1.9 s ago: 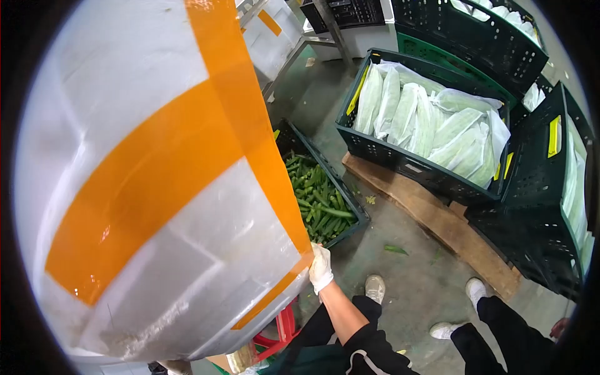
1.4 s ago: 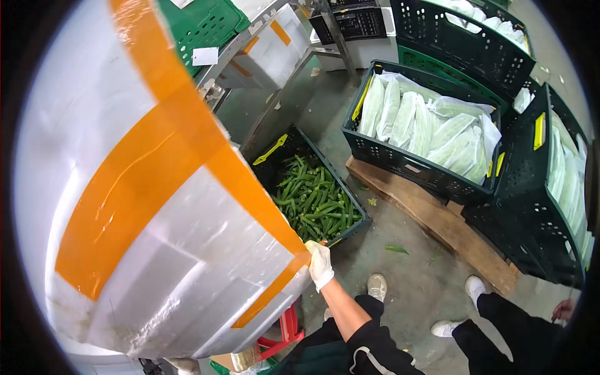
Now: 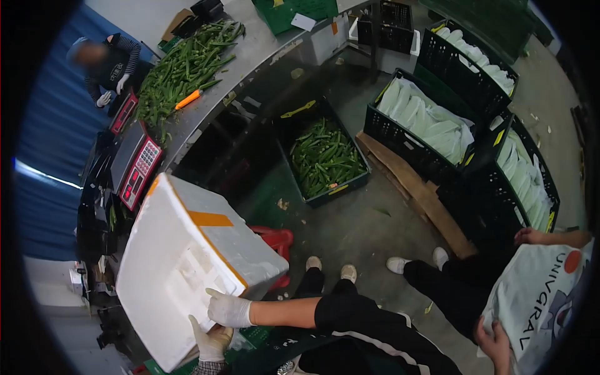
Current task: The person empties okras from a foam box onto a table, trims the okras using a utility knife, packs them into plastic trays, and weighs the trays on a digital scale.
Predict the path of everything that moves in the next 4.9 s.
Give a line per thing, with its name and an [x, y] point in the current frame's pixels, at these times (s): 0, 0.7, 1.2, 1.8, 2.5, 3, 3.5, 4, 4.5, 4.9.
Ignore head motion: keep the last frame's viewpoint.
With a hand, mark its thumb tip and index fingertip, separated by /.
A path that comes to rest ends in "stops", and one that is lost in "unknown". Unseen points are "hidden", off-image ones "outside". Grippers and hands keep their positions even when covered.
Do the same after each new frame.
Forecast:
white foam box with orange tape: [192, 262] [149, 273] [134, 281] [147, 278] [105, 265] [36, 212] [62, 82] [106, 32] [93, 19] [93, 19]
green plastic crate with yellow handles: [295, 13] [295, 13] [295, 13] [295, 13] [295, 13] [295, 13] [295, 13] [295, 13] outside outside
left hand: [190, 315]/[218, 311] [159, 308]/[187, 311] [153, 309]/[164, 312] [176, 333]/[173, 324] [111, 366]/[97, 351] unknown
right hand: [218, 317]/[220, 314] [110, 299]/[109, 296] [108, 321]/[104, 316] [93, 313]/[88, 308] [217, 270]/[230, 262] [224, 265]/[235, 259] [228, 205]/[239, 203] [221, 119]/[231, 119] outside outside

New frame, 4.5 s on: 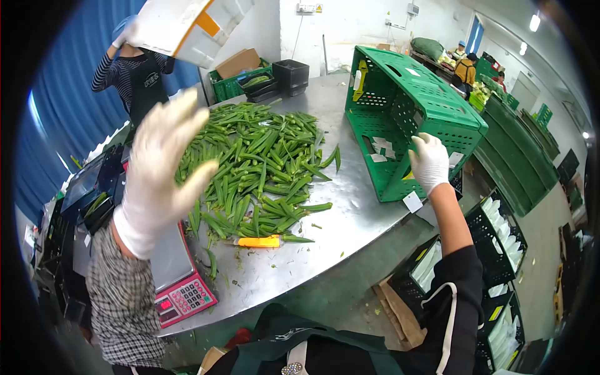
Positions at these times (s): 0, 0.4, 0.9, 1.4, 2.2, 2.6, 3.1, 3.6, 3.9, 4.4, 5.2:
green plastic crate with yellow handles: [411, 120] [410, 120] [409, 169] [432, 253] [403, 362] [378, 332] [344, 292] stops
left hand: [199, 160]/[205, 111] [267, 214]/[268, 187] [342, 156]/[334, 170] [410, 176]/[410, 186] [394, 320]/[389, 316] [352, 294]/[347, 290] [351, 327]/[348, 328] [347, 323]/[348, 319] [306, 303]/[310, 294] [259, 284]/[264, 275] [240, 239]/[247, 235]
right hand: [412, 153]/[415, 140] [410, 155]/[412, 150] [458, 184]/[463, 171] [464, 314]/[471, 311] outside [391, 355]/[394, 352] [371, 337]/[372, 338] [346, 361]/[348, 362] [354, 298]/[355, 296] [296, 220]/[302, 217] [269, 228]/[271, 229]

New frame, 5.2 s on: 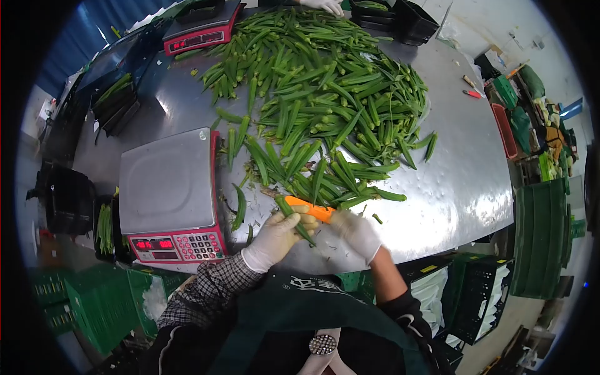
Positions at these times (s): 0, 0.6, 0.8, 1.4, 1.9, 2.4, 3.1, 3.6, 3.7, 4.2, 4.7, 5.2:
small bunch of okra: [294, 220] [277, 214] [275, 218] [291, 232] [279, 239] [298, 238] [300, 232] [310, 229] [310, 228] [341, 230] [337, 226] [312, 213]
green okra pod: hidden hidden [318, 170] [394, 285] hidden hidden hidden hidden hidden hidden hidden hidden
long green okra pod: hidden hidden hidden hidden hidden hidden [389, 178] [389, 188] [387, 200] [365, 229] [345, 221] [317, 213]
left hand: [295, 215]/[306, 211] [283, 205]/[289, 204] [282, 210]/[288, 210] [297, 223]/[305, 225] [286, 232]/[294, 234] [304, 229]/[312, 232] [304, 221]/[311, 227] [314, 216]/[324, 223] [315, 216]/[326, 222] [350, 217]/[363, 227] [342, 224]/[351, 221] [318, 210]/[326, 203]
right hand: [337, 215]/[337, 212] [359, 186]/[354, 181] [307, 186]/[324, 183] [395, 295]/[396, 291] [341, 184]/[340, 178] [407, 275]/[407, 266] [390, 196]/[380, 194] [396, 207]/[380, 207] [393, 222]/[385, 217] [383, 225]/[383, 217] [377, 209]/[373, 199] [383, 148]/[387, 144]

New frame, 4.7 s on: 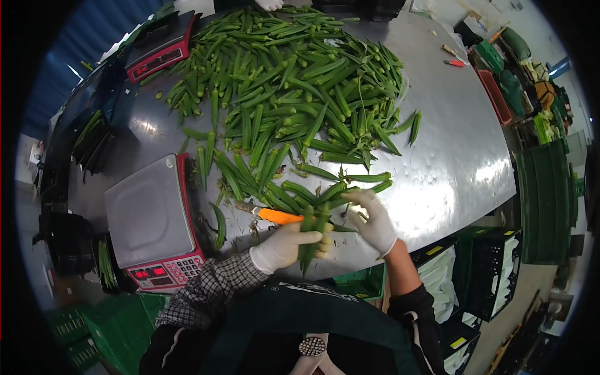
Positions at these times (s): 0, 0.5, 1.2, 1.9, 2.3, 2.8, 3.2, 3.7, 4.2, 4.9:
small bunch of okra: [312, 236] [283, 226] [271, 227] [290, 230] [274, 235] [290, 228] [281, 240] [300, 232] [288, 236] [297, 233]
long green okra pod: [320, 230] [288, 226] [275, 225] [295, 229] [278, 234] [295, 227] [285, 240] [306, 233] [293, 236] [302, 232]
green okra pod: hidden hidden hidden hidden [338, 103] [384, 284] hidden hidden hidden hidden
long green okra pod: hidden hidden hidden hidden hidden hidden hidden hidden [400, 149] [379, 165]
left hand: [316, 234]/[327, 228] [288, 223]/[298, 214] [274, 220]/[283, 213] [293, 221]/[303, 216] [276, 226]/[285, 221] [294, 220]/[304, 216] [284, 231]/[294, 226] [304, 225]/[314, 220] [290, 227]/[300, 222] [301, 223]/[311, 216]
right hand: [355, 211]/[349, 201] [357, 140]/[362, 135] [335, 119]/[342, 117] [371, 203]/[372, 202] [338, 135]/[332, 129] [407, 263]/[405, 259] [374, 159]/[376, 154] [406, 224]/[406, 221] [402, 163]/[393, 171] [383, 195]/[377, 189]

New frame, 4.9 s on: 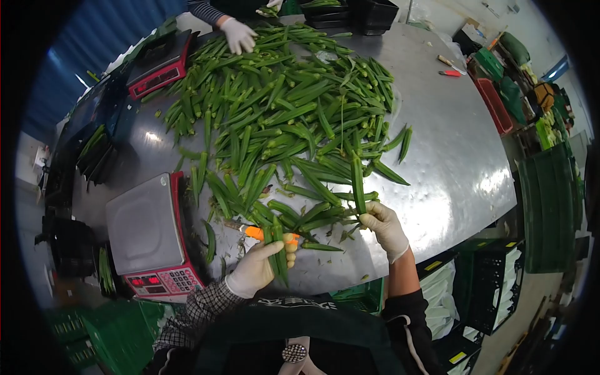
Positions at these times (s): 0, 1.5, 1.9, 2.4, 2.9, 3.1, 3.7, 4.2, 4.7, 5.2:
small bunch of okra: [276, 251] [257, 233] [263, 235] [274, 249] [256, 261] [249, 265] [236, 272] [236, 270] [235, 268] [239, 265]
green okra pod: hidden hidden [409, 113] [438, 296] hidden hidden hidden hidden hidden hidden
green okra pod: hidden hidden hidden hidden hidden hidden hidden [307, 230] [308, 226] [266, 248]
left hand: [279, 242]/[290, 236] [246, 224]/[267, 212] [254, 224]/[273, 217] [269, 240]/[284, 237] [250, 253]/[266, 249] [241, 259]/[258, 253] [225, 266]/[241, 258] [226, 262]/[241, 256] [223, 263]/[241, 254] [227, 262]/[245, 250]
right hand: [361, 216]/[356, 209] [343, 107]/[335, 98] [413, 132]/[411, 125] [444, 310]/[442, 306] [393, 275]/[396, 268] [334, 228]/[329, 219] [330, 215]/[330, 208] [370, 280]/[374, 273] [316, 231]/[312, 230] [283, 255]/[284, 245]

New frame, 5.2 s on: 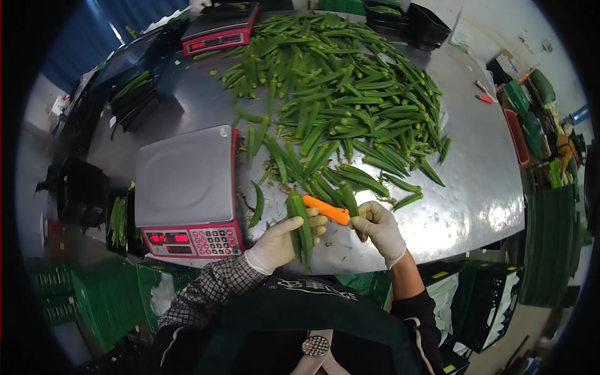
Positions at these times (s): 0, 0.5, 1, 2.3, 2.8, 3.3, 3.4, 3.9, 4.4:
small bunch of okra: [300, 228] [277, 223] [195, 206] [260, 163] [186, 173] [191, 175] stops
thick green okra pod: hidden hidden hidden hidden hidden hidden hidden [111, 211] [94, 220]
left hand: [298, 220]/[316, 211] [263, 228]/[275, 209] [176, 216]/[175, 192] [156, 216]/[151, 201] [176, 253]/[166, 238] [157, 246]/[153, 242] [122, 230]/[120, 225] [118, 225]/[114, 223] [94, 230]/[97, 222]
right hand: [355, 221]/[354, 212] [279, 242]/[271, 212] [194, 240]/[178, 187] [234, 203]/[233, 177] [186, 181]/[178, 152] [289, 169]/[294, 160] [293, 169]/[296, 160] [299, 171]/[300, 165] [298, 176]/[299, 168]

